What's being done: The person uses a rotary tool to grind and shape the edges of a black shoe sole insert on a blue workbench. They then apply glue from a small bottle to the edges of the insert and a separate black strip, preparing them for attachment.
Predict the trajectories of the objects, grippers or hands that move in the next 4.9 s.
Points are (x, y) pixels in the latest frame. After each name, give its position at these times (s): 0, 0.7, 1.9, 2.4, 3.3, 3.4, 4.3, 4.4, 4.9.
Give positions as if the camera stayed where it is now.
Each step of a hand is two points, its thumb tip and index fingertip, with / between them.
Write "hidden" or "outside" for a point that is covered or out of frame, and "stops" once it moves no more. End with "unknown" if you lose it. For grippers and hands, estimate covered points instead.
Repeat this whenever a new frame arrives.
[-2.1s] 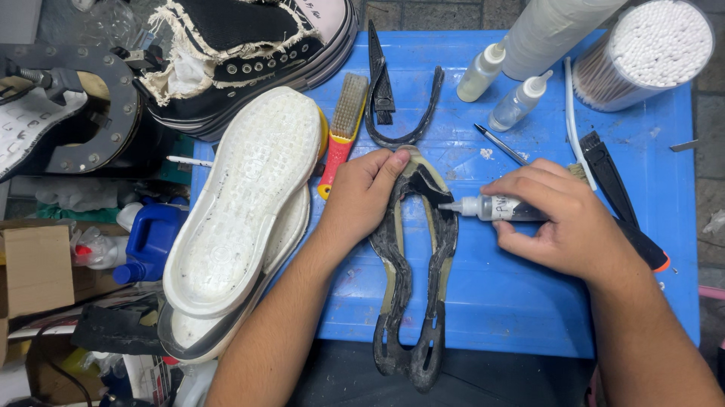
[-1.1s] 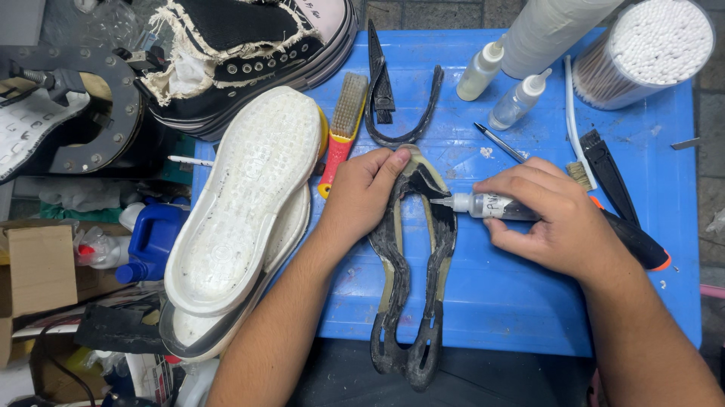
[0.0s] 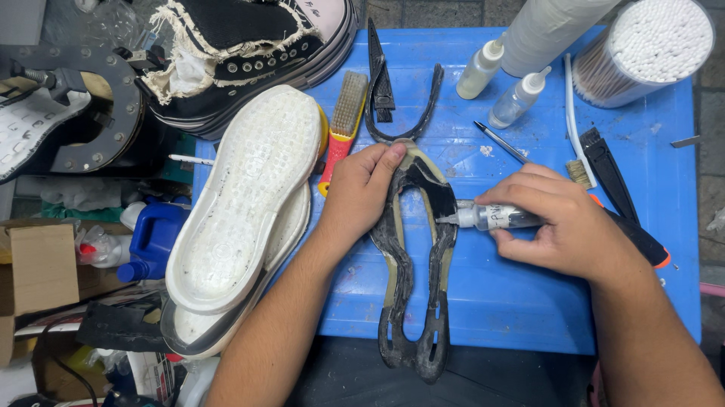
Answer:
black and tan shoe sole insert: (415, 260) (422, 243) (423, 225) (424, 223) (420, 225) stops
small glue bottle with handwritten label: (496, 216) (504, 210) (509, 200) (505, 207) (496, 209) (497, 201) (490, 215) (491, 220) (489, 222)
left hand: (401, 148)/(405, 156) (385, 139)/(387, 159) (359, 131)/(374, 132) (352, 129)/(369, 139) (362, 130)/(375, 132) stops
right hand: (496, 233)/(480, 203) (504, 227)/(494, 199) (504, 215)/(503, 181) (499, 224)/(496, 192) (491, 226)/(485, 193) (490, 216)/(487, 182) (488, 231)/(477, 202) (490, 236)/(475, 205) (488, 238)/(474, 208)

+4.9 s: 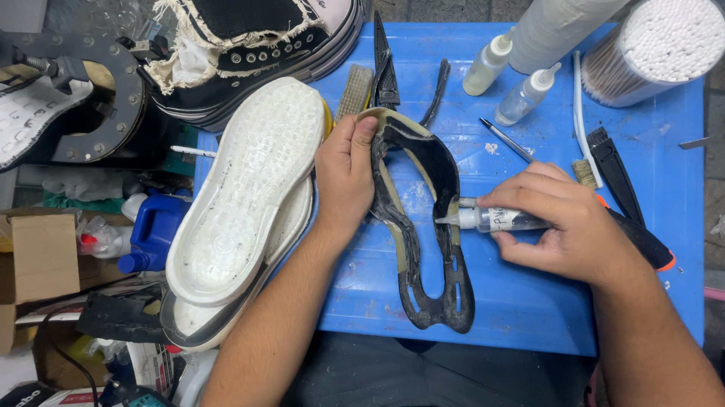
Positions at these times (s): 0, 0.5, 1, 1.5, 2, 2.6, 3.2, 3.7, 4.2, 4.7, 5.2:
black and tan shoe sole insert: (423, 220) (422, 219) (422, 219) (420, 217) (419, 219) (419, 219) (419, 220) (419, 222) (401, 191) (377, 226) (411, 238)
small glue bottle with handwritten label: (498, 219) (498, 221) (501, 229) (499, 233) (498, 241) (500, 244) (501, 231) (506, 219) (551, 195) (528, 200) (521, 199)
left hand: (371, 119)/(383, 123) (373, 118)/(385, 122) (373, 118)/(384, 124) (370, 115)/(382, 118) (370, 116)/(382, 123) (369, 117)/(378, 120) (369, 118)/(379, 122) (366, 120)/(378, 124) (306, 139)/(309, 111) (317, 315)/(288, 264) (333, 328)/(323, 333)
right hand: (497, 235)/(484, 205) (496, 238)/(483, 206) (500, 244)/(482, 219) (504, 249)/(484, 226) (507, 255)/(481, 232) (507, 259)/(485, 236) (505, 250)/(487, 224) (502, 241)/(492, 205) (529, 211)/(548, 163) (512, 221)/(520, 171) (506, 218)/(509, 169)

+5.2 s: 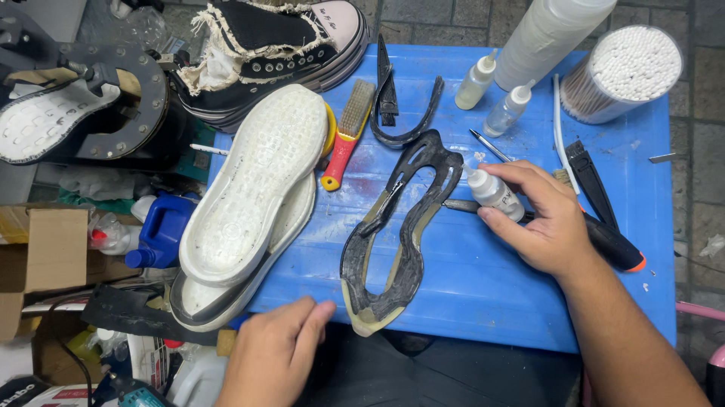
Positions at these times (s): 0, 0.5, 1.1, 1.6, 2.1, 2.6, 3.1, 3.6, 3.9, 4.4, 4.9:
small glue bottle with handwritten label: (496, 196) (509, 189) (503, 201) (480, 200) (479, 199) (480, 198) (477, 204) (479, 201) (481, 201) (471, 219) (467, 220)
left hand: (325, 314)/(317, 319) (432, 163)/(450, 138) (432, 154)/(434, 134) (399, 131)/(403, 139) (412, 145)/(416, 149) (414, 146)/(418, 151) stops
right hand: (483, 212)/(485, 169) (495, 205)/(494, 165) (496, 217)/(502, 179) (472, 217)/(473, 182) (468, 215)/(467, 181) (469, 212)/(466, 175) (465, 219)/(461, 183) (468, 214)/(464, 178) (470, 215)/(466, 179) (466, 235)/(453, 200) (463, 236)/(449, 201)

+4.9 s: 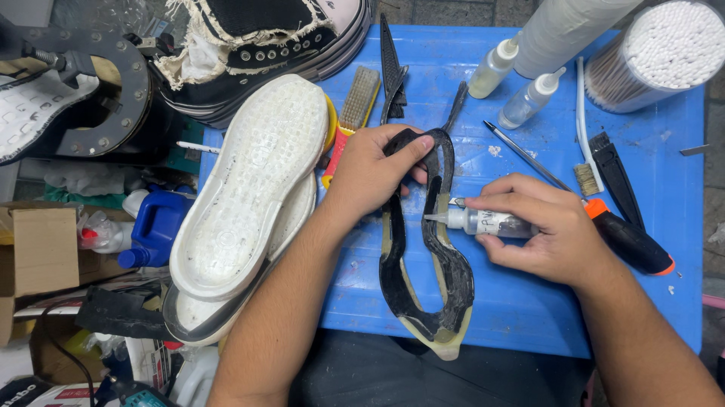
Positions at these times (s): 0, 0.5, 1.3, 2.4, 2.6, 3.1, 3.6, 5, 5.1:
small glue bottle with handwritten label: (489, 223) (487, 230) (488, 240) (491, 226) (492, 222) (495, 215) (504, 233) (513, 242) (512, 242)
left hand: (429, 143)/(432, 150) (430, 141)/(432, 152) (429, 143)/(433, 149) (427, 143)/(432, 148) (429, 143)/(432, 148) (429, 142)/(431, 151) (429, 141)/(432, 150) (429, 131)/(432, 135) (427, 131)/(431, 137)
right hand: (484, 240)/(470, 202) (483, 245)/(466, 211) (489, 257)/(467, 227) (488, 244)/(472, 211) (487, 240)/(474, 205) (489, 231)/(480, 194) (504, 250)/(480, 222) (513, 262)/(492, 230) (512, 260)/(492, 228)

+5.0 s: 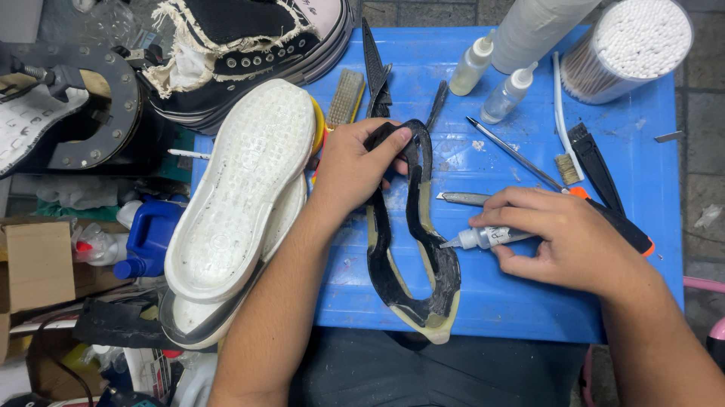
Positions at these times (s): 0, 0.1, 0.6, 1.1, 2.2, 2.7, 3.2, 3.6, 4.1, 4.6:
small glue bottle with handwritten label: (495, 235) (494, 235) (499, 246) (509, 275) (496, 295) (494, 308) (494, 316) (493, 318) (508, 298) (505, 295)
right hand: (496, 254)/(475, 224) (495, 253)/(475, 222) (498, 262)/(481, 231) (511, 291)/(491, 258) (494, 309)/(475, 276) (494, 324)/(473, 292) (494, 330)/(472, 300) (493, 332)/(470, 305) (505, 309)/(491, 279) (503, 308)/(488, 278)

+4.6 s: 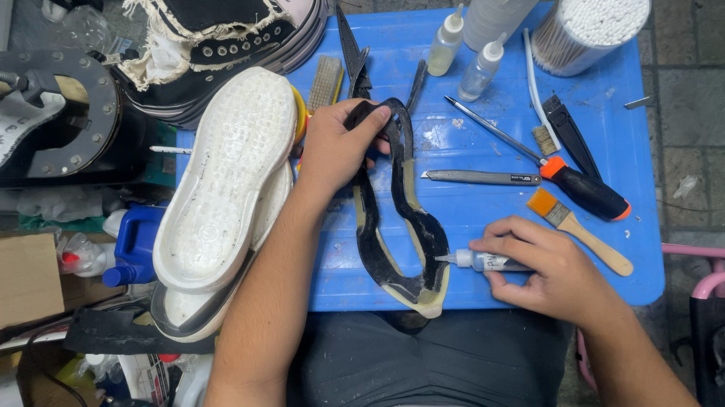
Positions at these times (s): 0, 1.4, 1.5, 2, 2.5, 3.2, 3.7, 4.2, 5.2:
black and tan shoe sole insert: (397, 207) (397, 206) (398, 206) (398, 207) (397, 205) (396, 210) (397, 213) (390, 218) (395, 223)
small glue bottle with handwritten label: (492, 261) (491, 242) (491, 241) (502, 254) (499, 260) (485, 231) (484, 227) (484, 214) (475, 136)
left hand: (387, 109)/(390, 119) (388, 110)/(391, 120) (388, 111)/(391, 119) (389, 110)/(392, 120) (388, 110)/(391, 118) (342, 80)/(397, 110) (341, 81)/(395, 110) (339, 87)/(356, 82) (398, 210)/(411, 199)
right hand: (491, 275)/(475, 246) (492, 257)/(472, 227) (491, 256)/(472, 226) (502, 269)/(482, 241) (502, 272)/(482, 246) (482, 248)/(471, 216) (478, 242)/(476, 208) (481, 231)/(509, 178) (528, 193)/(568, 131)

